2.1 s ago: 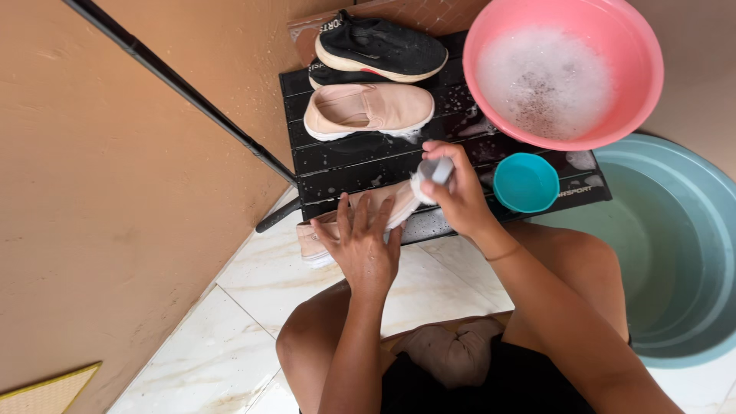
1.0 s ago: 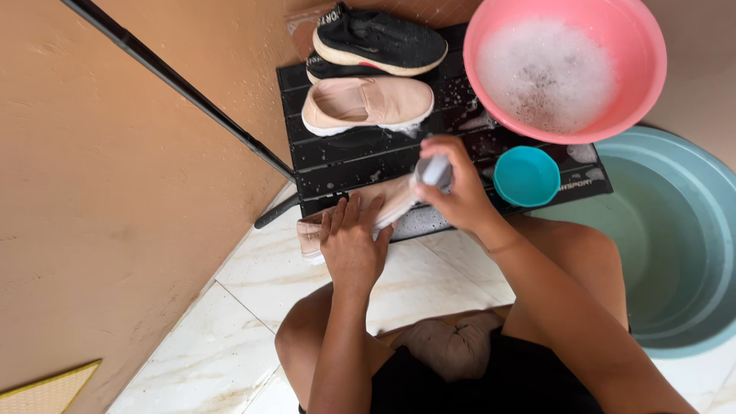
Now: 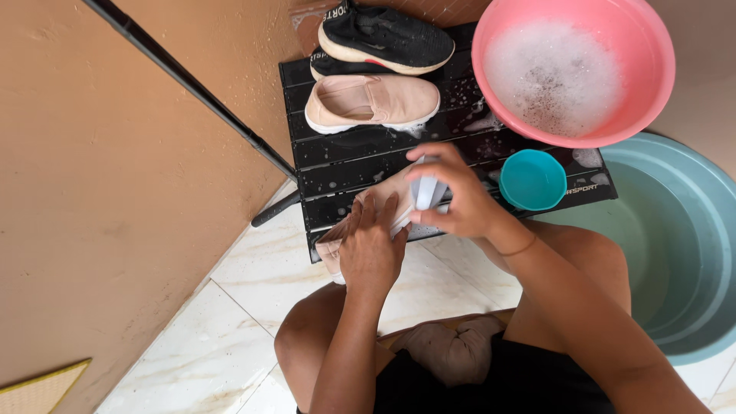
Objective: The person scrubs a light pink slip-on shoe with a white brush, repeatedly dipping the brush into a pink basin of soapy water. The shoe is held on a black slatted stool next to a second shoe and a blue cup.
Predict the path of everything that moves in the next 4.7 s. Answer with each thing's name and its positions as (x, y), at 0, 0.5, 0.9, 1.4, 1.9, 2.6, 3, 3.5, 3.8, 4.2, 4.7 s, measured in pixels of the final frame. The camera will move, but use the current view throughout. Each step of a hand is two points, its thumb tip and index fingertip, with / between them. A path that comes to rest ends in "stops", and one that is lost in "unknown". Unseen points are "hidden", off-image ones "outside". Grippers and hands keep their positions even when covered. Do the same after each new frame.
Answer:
light pink slip-on shoe: (373, 220) (372, 217) (376, 213) (376, 214) (378, 213) (386, 208) stops
white and grey scrub brush: (429, 190) (424, 192) (448, 155) (427, 184) (438, 153) (441, 168) (426, 196) (429, 190) (434, 177) (444, 155) (442, 155)
left hand: (407, 230)/(394, 198) (388, 242)/(392, 200) (388, 240)/(393, 198) (392, 238)/(393, 196) (393, 248)/(391, 195) stops
right hand: (403, 217)/(404, 175) (404, 220)/(403, 176) (422, 164)/(437, 133) (404, 201)/(405, 169) (413, 164)/(422, 134) (423, 180)/(426, 160) (401, 213)/(405, 188) (410, 206)/(408, 181) (417, 199)/(420, 172) (426, 169)/(427, 139) (426, 176)/(422, 138)

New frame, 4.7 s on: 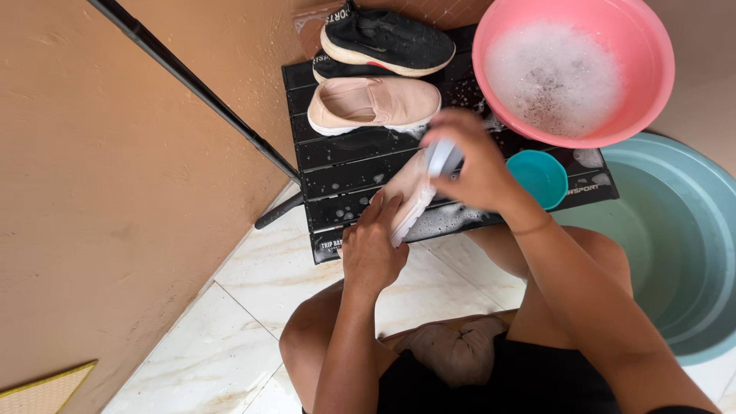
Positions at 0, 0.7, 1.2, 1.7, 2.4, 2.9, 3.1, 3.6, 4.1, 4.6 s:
white and grey scrub brush: (444, 156) (453, 143) (457, 142) (453, 147) (454, 148) (433, 187) (424, 205) (450, 162) (420, 212) (446, 160)
right hand: (428, 177)/(424, 139) (432, 161)/(437, 125) (433, 159)/(440, 124) (432, 164)/(439, 131) (429, 163)/(446, 117) (414, 205)/(409, 174) (407, 233)/(400, 202) (425, 175)/(436, 140) (407, 229)/(398, 207) (424, 171)/(434, 144)

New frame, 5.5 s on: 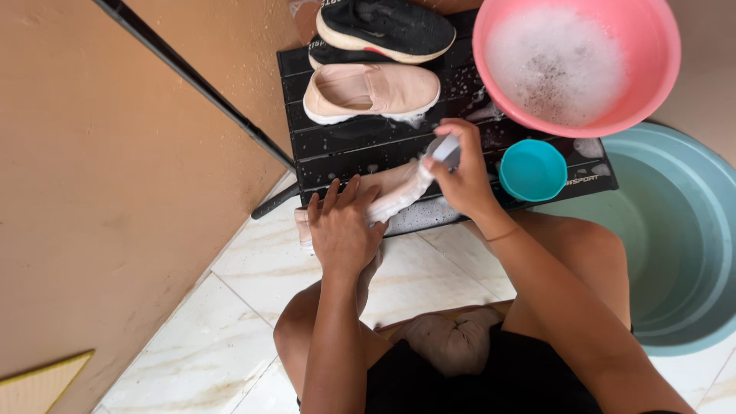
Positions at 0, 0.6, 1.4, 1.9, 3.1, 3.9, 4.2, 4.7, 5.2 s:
left hand: (380, 225)/(377, 191) (382, 219)/(377, 189) (393, 217)/(387, 184) stops
right hand: (425, 158)/(439, 130) (426, 167)/(436, 142) (441, 162)/(444, 143) (428, 171)/(432, 145) (433, 165)/(433, 144) (440, 154)/(441, 137) (432, 162)/(439, 138) stops

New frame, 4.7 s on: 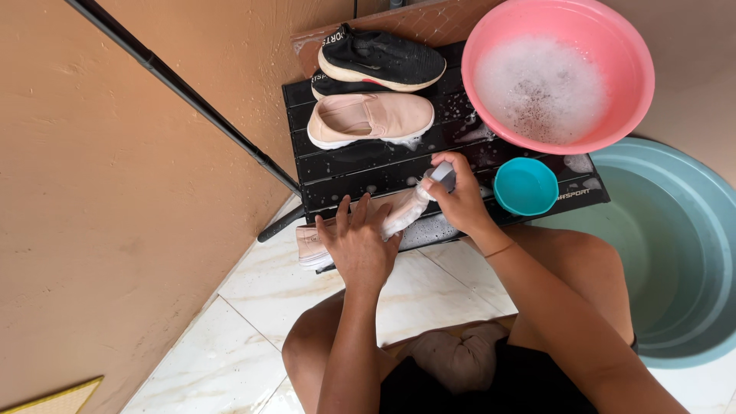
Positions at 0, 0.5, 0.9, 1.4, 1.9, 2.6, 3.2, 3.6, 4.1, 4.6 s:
light pink slip-on shoe: (361, 230) (363, 231) (363, 232) (363, 232) (365, 231) (370, 228) (381, 228) (378, 229) (377, 228) (383, 224)
white and grey scrub brush: (436, 179) (435, 182) (435, 182) (437, 183) (441, 175) (441, 177) (445, 162) (439, 176) (437, 183) (448, 160)
left hand: (396, 234)/(390, 209) (397, 237)/(390, 210) (397, 235)/(389, 210) (398, 233)/(389, 209) (379, 251)/(377, 206) (390, 245)/(382, 213) (400, 253)/(393, 214) stops
right hand: (425, 182)/(435, 161) (427, 187)/(435, 163) (432, 184)/(433, 162) (424, 188)/(432, 164) (427, 175)/(446, 147) (423, 185)/(437, 162) (424, 170)/(435, 146) (420, 193)/(423, 162) (419, 202)/(418, 171) (427, 169)/(434, 140)

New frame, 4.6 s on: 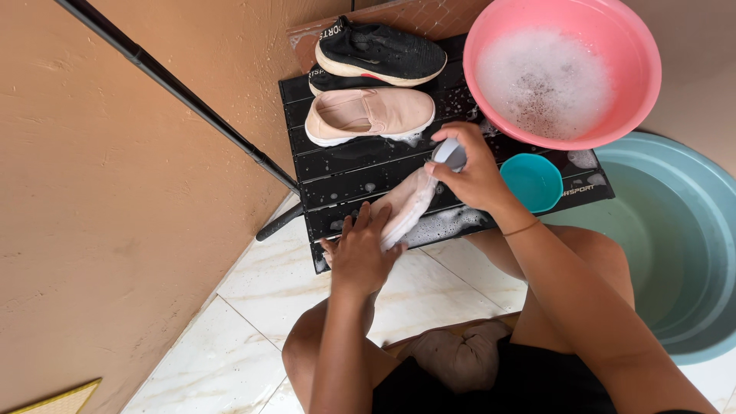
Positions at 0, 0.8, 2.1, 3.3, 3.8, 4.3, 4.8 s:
white and grey scrub brush: (449, 156) (432, 189) (421, 200) (446, 172) (432, 202) (413, 226) (428, 198)
right hand: (427, 165)/(434, 136) (416, 210)/(411, 172) (408, 218)/(399, 186) (427, 185)/(430, 166) (413, 214)/(413, 199) (401, 240)/(396, 219) (413, 225)/(407, 188)

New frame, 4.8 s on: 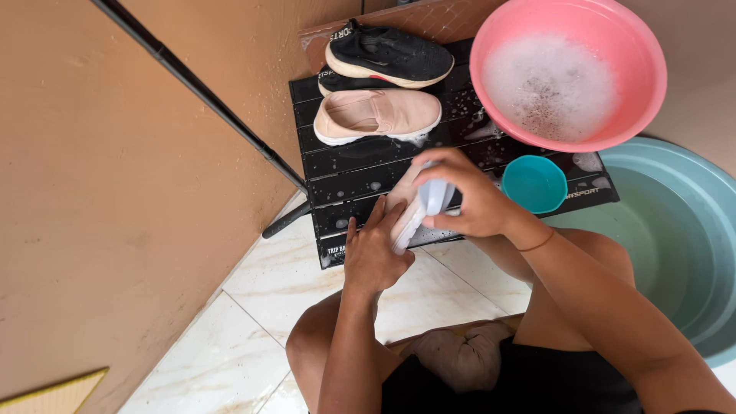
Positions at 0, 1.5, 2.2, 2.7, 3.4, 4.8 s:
white and grey scrub brush: (435, 193) (448, 165) (451, 148) (446, 163) (430, 205) (412, 223)
right hand: (420, 220)/(414, 184) (430, 182)/(433, 147) (430, 154)/(438, 127) (424, 185)/(429, 145) (415, 224)/(414, 201) (400, 249)/(396, 233)

